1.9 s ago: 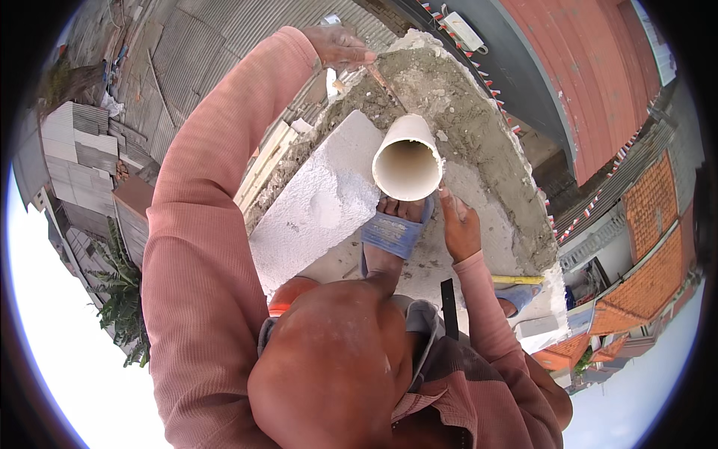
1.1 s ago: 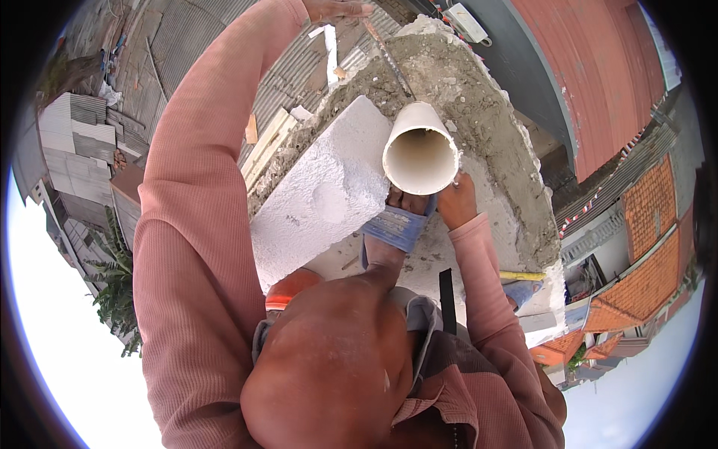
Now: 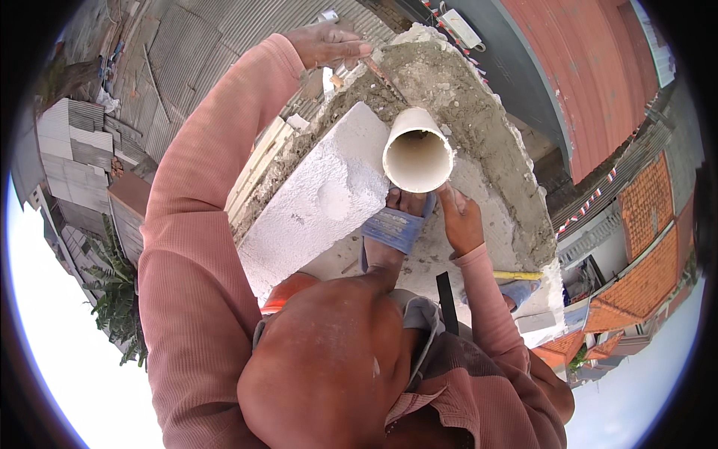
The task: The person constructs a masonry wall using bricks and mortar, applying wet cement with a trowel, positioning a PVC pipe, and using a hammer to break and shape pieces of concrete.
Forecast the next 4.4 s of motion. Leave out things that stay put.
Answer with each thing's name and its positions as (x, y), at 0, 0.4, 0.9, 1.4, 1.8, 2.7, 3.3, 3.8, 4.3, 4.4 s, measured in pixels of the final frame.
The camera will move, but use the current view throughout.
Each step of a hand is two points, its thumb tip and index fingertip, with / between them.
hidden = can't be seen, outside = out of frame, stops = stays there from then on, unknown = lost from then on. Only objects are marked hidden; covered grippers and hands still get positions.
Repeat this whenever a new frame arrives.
thin orange hacksaw blade: (404, 103) (403, 97) (396, 105) (396, 105) (396, 105) (416, 132) (420, 130) (420, 134) (410, 124) (408, 128)
left hand: (368, 50)/(351, 62) (367, 44)/(343, 57) outside/(253, 5) unknown
right hand: (442, 184)/(436, 186) (443, 176)/(436, 184) (466, 189)/(471, 190) (435, 193)/(433, 194) (427, 243)/(417, 229) (424, 167)/(425, 143) (431, 166)/(429, 145) (433, 164)/(427, 161) (422, 153)/(415, 153) (424, 161)/(416, 159)

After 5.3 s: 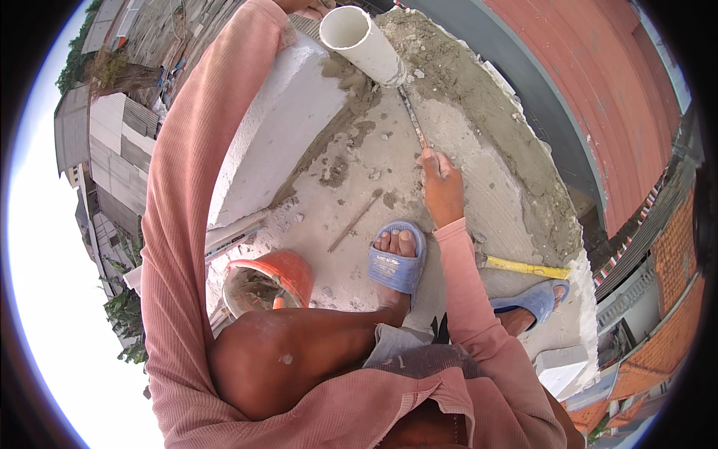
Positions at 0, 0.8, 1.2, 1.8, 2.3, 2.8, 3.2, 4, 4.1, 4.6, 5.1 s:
thin orange hacksaw blade: (403, 94) (412, 95) (403, 93) (411, 93) (414, 73) (378, 49) (379, 44) (380, 38) (378, 41) (388, 47) (377, 47)
left hand: outside/(350, 2) (353, 10)/(337, 11) outside (380, 49)/(363, 47) (375, 51)/(354, 55) (339, 27)/(322, 45) (357, 34)/(340, 49) (358, 23)/(344, 37) (365, 39)/(351, 51) (385, 46)/(363, 52) (369, 35)/(350, 46)
right hand: (428, 154)/(421, 165) (425, 153)/(423, 159) (408, 147)/(409, 148) (426, 161)/(427, 168) (467, 138)/(469, 138) (429, 103)/(434, 107) (433, 101)/(436, 120) (429, 99)/(433, 120) (437, 123)/(438, 144) (442, 144)/(441, 170) (430, 118)/(428, 133)

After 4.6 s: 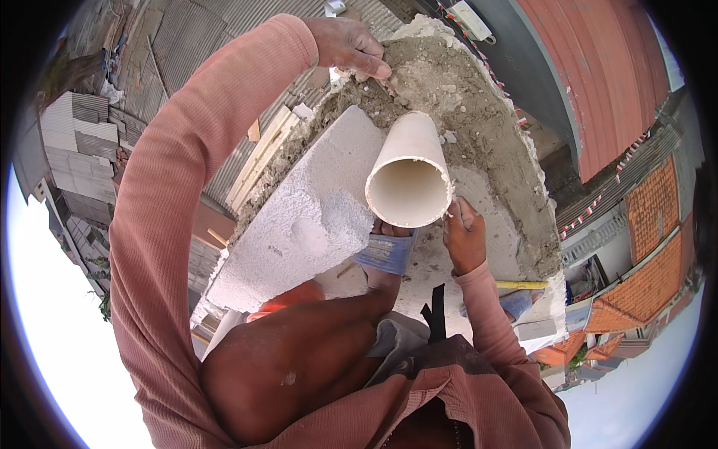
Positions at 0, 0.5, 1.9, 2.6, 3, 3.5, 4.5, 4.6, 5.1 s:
thin orange hacksaw blade: (407, 108) (386, 92) (393, 87) (390, 95) (400, 100) (404, 117) (413, 129) (397, 93) (411, 131)
left hand: (388, 71)/(354, 73) (366, 55)/(334, 63) (358, 5)/(355, 30) (341, 35)/(325, 46) (379, 63)/(359, 67) (340, 21)/(326, 35) (382, 59)/(345, 56) (355, 28)/(352, 39) (368, 53)/(360, 51)
right hand: (450, 198)/(444, 215) (439, 167)/(432, 173) (438, 164)/(432, 171) (430, 169)/(428, 185) (442, 193)/(435, 205) (425, 162)/(423, 166) (437, 183)/(432, 192) (423, 169)/(422, 173) (436, 186)/(429, 194)

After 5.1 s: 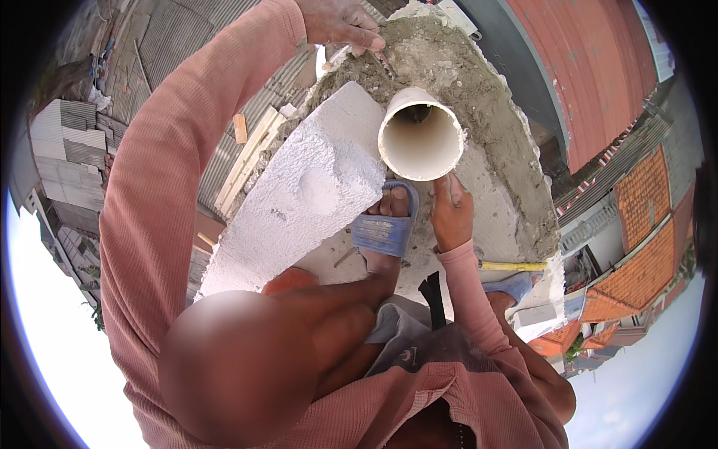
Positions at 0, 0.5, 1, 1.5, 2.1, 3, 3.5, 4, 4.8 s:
thin orange hacksaw blade: (412, 111) (399, 65) (396, 75) (411, 97) (427, 149) (394, 73) (393, 68) (391, 56) (376, 51)
left hand: (369, 35)/(360, 36) (364, 11)/(343, 19) (371, 16)/(365, 12) (380, 32)/(356, 25) (394, 52)/(360, 46) (369, 5)/(349, 14) (368, 12)/(352, 0) (370, 10)/(349, 3) outside/(351, 1)
right hand: (438, 165)/(429, 175) (429, 146)/(424, 142) (432, 170)/(425, 168) (426, 147)/(436, 154) (433, 172)/(429, 178) (426, 150)/(416, 154) (429, 148)/(419, 154) (469, 107)/(406, 84) (424, 167)/(440, 162)

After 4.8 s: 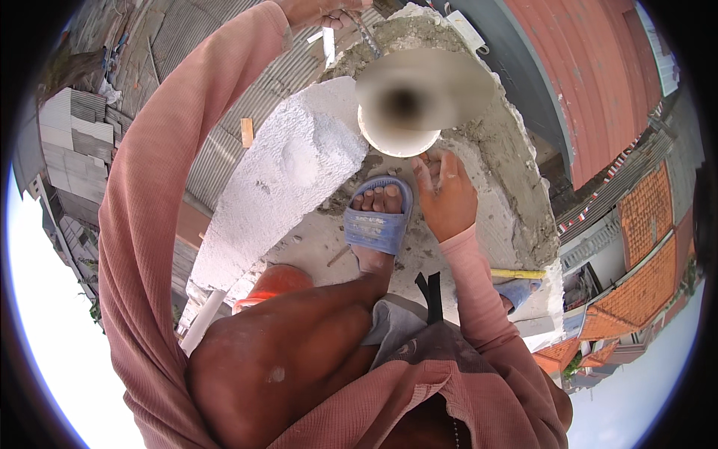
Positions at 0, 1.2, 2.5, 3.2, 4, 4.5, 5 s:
thin orange hacksaw blade: (377, 53) (373, 53) (407, 102) (420, 109) (405, 105) (415, 112) (398, 82)
left hand: (359, 1)/(355, 5) (363, 27)/(345, 31) (377, 43)/(346, 60) (393, 59)/(349, 70) (369, 50)/(335, 60) (386, 64)/(341, 67) (363, 45)/(340, 45)
right hand: (419, 164)/(435, 160) (444, 134)/(440, 150) (454, 159)/(450, 175) (459, 181)/(456, 194) (450, 156)/(446, 173) (460, 176)/(455, 194) (450, 155)/(438, 169)

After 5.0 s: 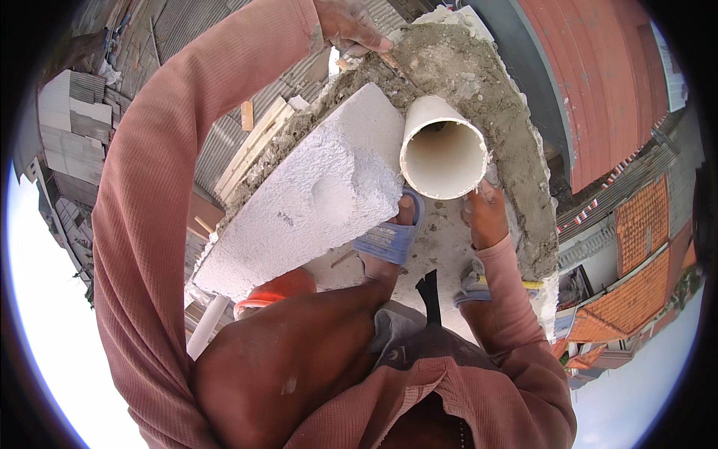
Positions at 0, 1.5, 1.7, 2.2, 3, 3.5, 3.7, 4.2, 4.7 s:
thin orange hacksaw blade: (418, 90) (431, 114) (426, 120) (420, 101) (410, 79) (393, 69) (412, 78) (397, 70) (411, 84)
left hand: (384, 48)/(358, 45) (393, 67)/(377, 58) (390, 60)/(368, 67) (373, 54)/(360, 49) (386, 53)/(372, 50) (378, 55)/(365, 54) (381, 46)/(367, 47) (387, 55)/(372, 56) (384, 57)/(368, 59)
right hand: (465, 168)/(450, 180) (466, 195)/(451, 204) (465, 189)/(454, 202) (455, 149)/(449, 158) (450, 151)/(447, 156) (452, 170)/(449, 164) (450, 156)/(451, 151) (455, 172)/(449, 173) (454, 169)/(440, 176)

